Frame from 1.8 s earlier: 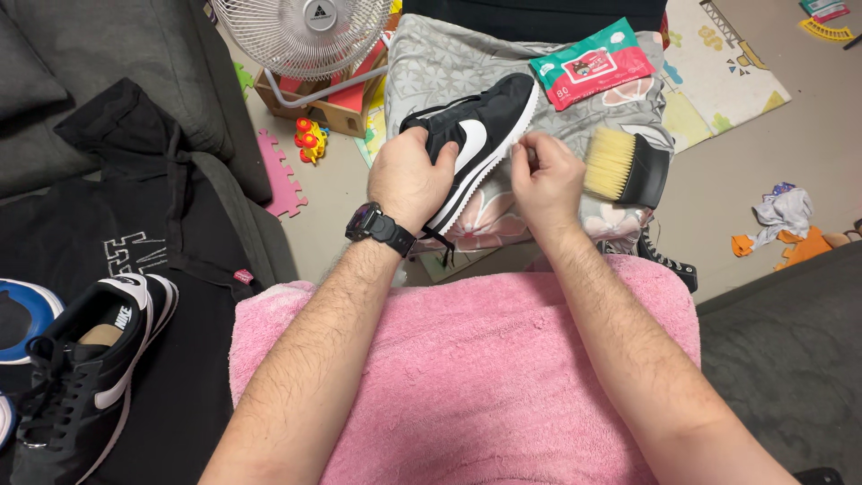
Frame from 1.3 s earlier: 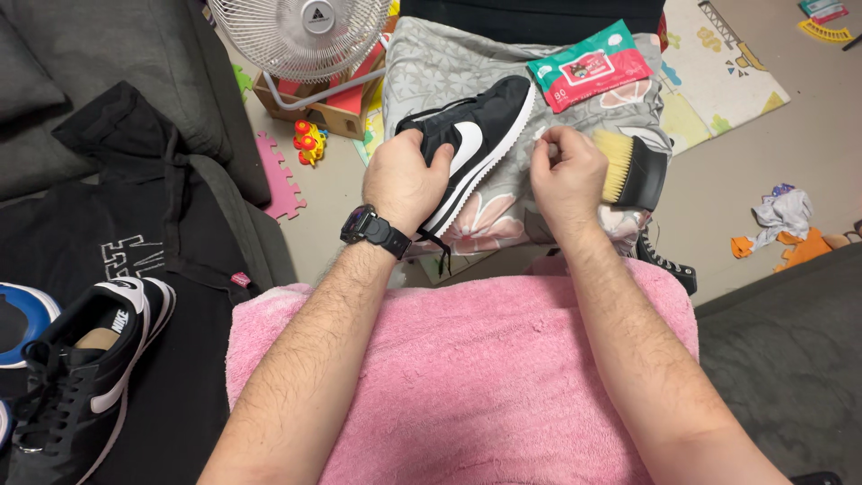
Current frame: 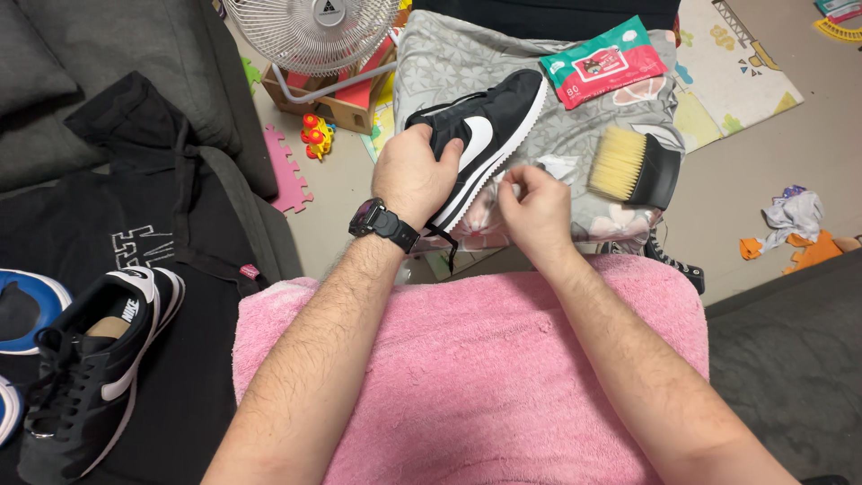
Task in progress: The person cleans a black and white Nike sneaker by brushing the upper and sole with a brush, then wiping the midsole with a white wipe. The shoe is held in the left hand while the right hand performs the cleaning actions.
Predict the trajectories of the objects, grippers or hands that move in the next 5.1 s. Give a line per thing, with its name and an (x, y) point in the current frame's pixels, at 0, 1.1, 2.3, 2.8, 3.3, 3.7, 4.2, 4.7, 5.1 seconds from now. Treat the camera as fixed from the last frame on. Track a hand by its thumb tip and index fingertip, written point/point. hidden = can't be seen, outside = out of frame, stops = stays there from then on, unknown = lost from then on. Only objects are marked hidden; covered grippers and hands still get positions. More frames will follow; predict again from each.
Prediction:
black brush with yellow bristles: (634, 167) (634, 167) (634, 167) (634, 167) (634, 167) (634, 166) (614, 138) (528, 184) (525, 181)
left hand: (457, 141)/(432, 147) (457, 142)/(434, 148) (456, 139)/(431, 145) (457, 138)/(435, 143) (459, 135)/(443, 144) (463, 134)/(441, 140) (457, 120)/(442, 135) (457, 119)/(449, 133) (460, 119)/(450, 135)
right hand: (498, 176)/(500, 175) (514, 161)/(517, 162) (493, 192)/(494, 190) (535, 168)/(533, 166) (691, 149)/(721, 140) (649, 158)/(681, 162) (639, 133)/(671, 110) (552, 182)/(583, 149) (548, 175)/(579, 141)

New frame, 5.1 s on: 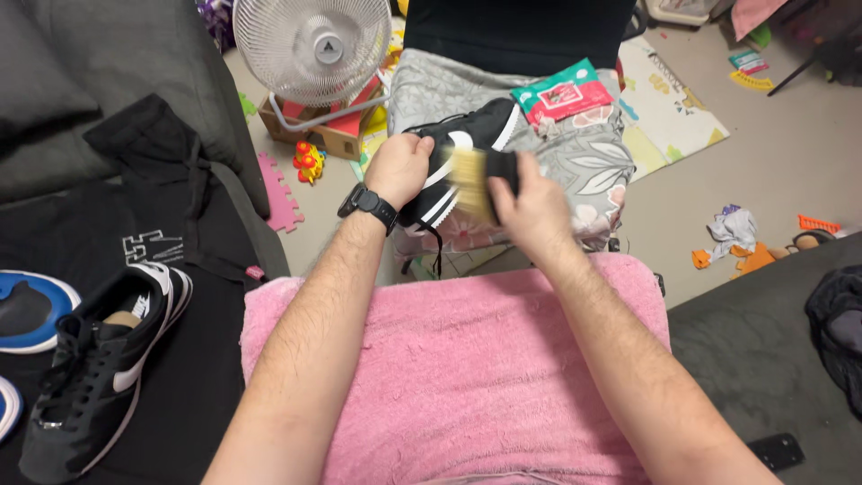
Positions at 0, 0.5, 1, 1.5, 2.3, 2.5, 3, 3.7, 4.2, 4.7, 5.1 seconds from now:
black and white Nike sneaker: (451, 156) (457, 155) (455, 163) (468, 164) (467, 167) (470, 162) (462, 165) (445, 172) (453, 157) (462, 163) (451, 182)
black brush with yellow bristles: (485, 182) (544, 118) (501, 130) (557, 117) (551, 123) (570, 113) (525, 139) (503, 161) (543, 129) (509, 101) (480, 136)
left hand: (432, 138)/(425, 154) (431, 137)/(426, 149) (439, 142)/(431, 156) (443, 147)/(435, 154) (449, 153)/(436, 159) (450, 168)/(432, 157) (458, 195)/(445, 178) (438, 155)/(429, 150) (429, 142)/(426, 137) (450, 195)/(445, 150) (424, 214)/(432, 171)
right hand: (503, 177)/(525, 151) (536, 106)/(560, 91) (519, 116)/(537, 99) (549, 105)/(574, 88) (556, 117)/(579, 101) (570, 98)/(596, 74) (541, 135)/(559, 106) (522, 149)/(544, 116) (532, 115)/(566, 87) (523, 100)/(548, 83) (497, 128)/(515, 110)

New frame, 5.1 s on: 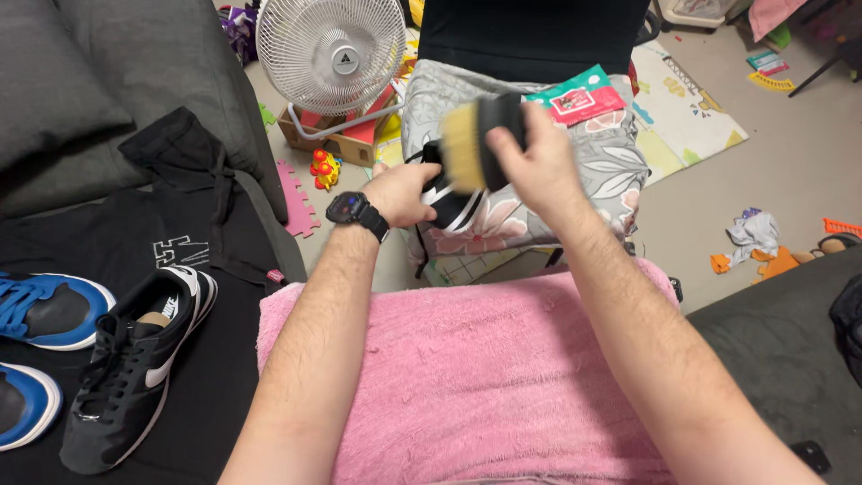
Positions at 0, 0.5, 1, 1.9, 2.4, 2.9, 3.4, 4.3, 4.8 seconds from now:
black and white Nike sneaker: (455, 189) (471, 156) (476, 147) (485, 142) (471, 164) (452, 158) (444, 168) (446, 162) (444, 159)
black brush with yellow bristles: (482, 143) (529, 147) (461, 205) (440, 193) (526, 129) (481, 162) (498, 117) (493, 144) (453, 186)
left hand: (429, 221)/(437, 178) (423, 213)/(433, 182) (421, 198)/(438, 192) (420, 210)/(436, 197) (440, 195)/(437, 194) (434, 168)/(426, 181) (428, 157)/(424, 167) (411, 157)/(414, 169) (410, 152)/(410, 164)
right hand: (499, 135)/(517, 116) (517, 154)/(538, 147) (476, 191)/(491, 170) (460, 188)/(474, 167) (521, 117)/(540, 109) (501, 148)/(520, 126) (503, 121)/(520, 102) (515, 159)/(502, 140) (481, 204)/(471, 183)

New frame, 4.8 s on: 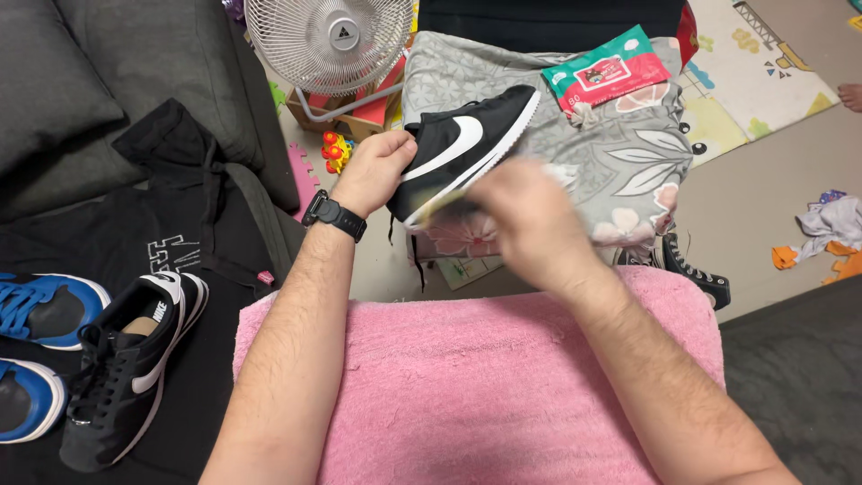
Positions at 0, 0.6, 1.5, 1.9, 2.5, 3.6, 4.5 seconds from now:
black and white Nike sneaker: (455, 151) (450, 153) (429, 129) (411, 155) (418, 151) (415, 180) (410, 188)
black brush with yellow bristles: (451, 205) (486, 203) (614, 165) stops
crumpled white wipe: (562, 174) (562, 174) (562, 174) (546, 181) (559, 170) (529, 178) (496, 186)
left hand: (415, 146)/(417, 157) (408, 131)/(417, 143) (426, 142)/(385, 66) (424, 165)/(387, 86) (430, 150)/(380, 74) (454, 161)/(438, 107) (458, 163)/(435, 163)
right hand: (491, 217)/(478, 193) (528, 203)/(524, 175) (574, 171)/(583, 153) (546, 178)/(553, 171) (568, 163)/(555, 162) (520, 176)/(520, 169) (487, 197)/(494, 193)

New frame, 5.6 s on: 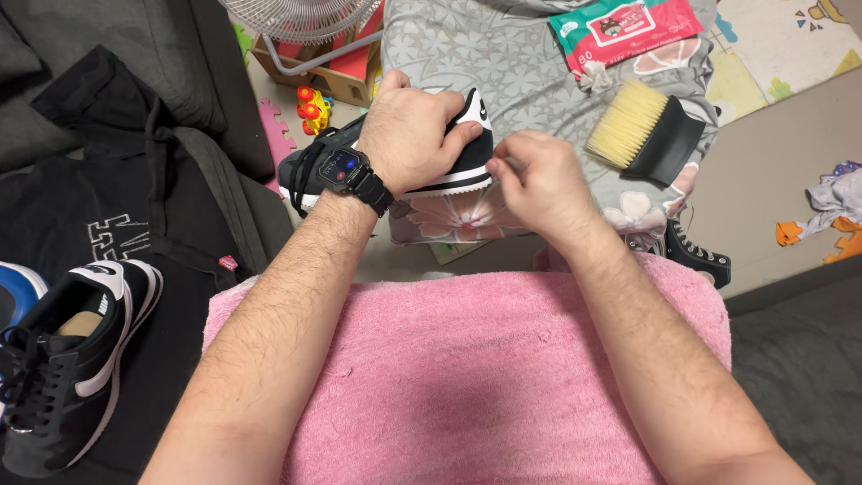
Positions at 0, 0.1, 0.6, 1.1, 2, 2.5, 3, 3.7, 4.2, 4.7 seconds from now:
black and white Nike sneaker: (411, 159) (411, 159) (411, 160) (413, 157) (434, 157) (432, 166) (433, 167) (435, 166) (441, 160) (423, 141)
left hand: (480, 131)/(453, 127) (479, 132)/(453, 128) (482, 133)/(454, 129) (481, 130)/(454, 129) (439, 146)/(424, 143) (462, 153)/(440, 150) (463, 157)/(443, 150) (464, 156)/(446, 150) (458, 144)/(444, 141) (415, 90)/(395, 122)
right hand: (494, 163)/(505, 161) (499, 160)/(508, 157) (498, 161)/(508, 160) (504, 163)/(514, 159) (521, 168)/(528, 164) (487, 183)/(495, 178) (497, 178)/(503, 175) (494, 178)/(497, 173) (523, 160)/(528, 156) (536, 155)/(541, 152)

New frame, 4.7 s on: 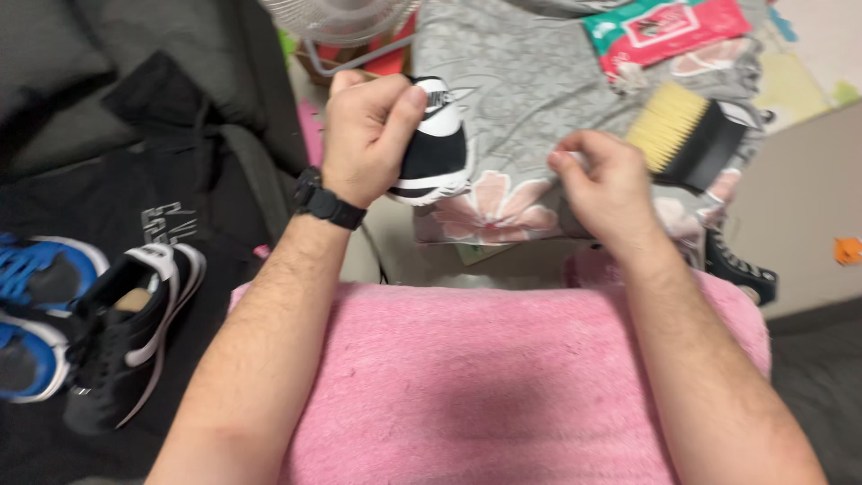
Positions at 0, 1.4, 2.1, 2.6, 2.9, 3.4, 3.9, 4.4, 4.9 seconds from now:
black and white Nike sneaker: (428, 143) (439, 153) (422, 158) (418, 154) (414, 157) stops
crumpled white wipe: hidden (559, 170) (537, 176) (536, 169) (539, 173) (542, 171) (533, 175) (544, 182) (542, 185)
left hand: (419, 92)/(402, 124) (485, 119)/(452, 117) (499, 109)/(461, 110) (500, 108)/(465, 109) (500, 108)/(465, 108) (499, 109)/(468, 109) (502, 109)/(471, 111) (505, 105)/(473, 105) (504, 106)/(475, 105)
right hand: (553, 156)/(558, 152) (533, 167)/(541, 165) (510, 172)/(519, 172) (516, 170)/(526, 171) (516, 171)/(524, 174) (519, 170)/(528, 171) (517, 173)/(529, 174) stops

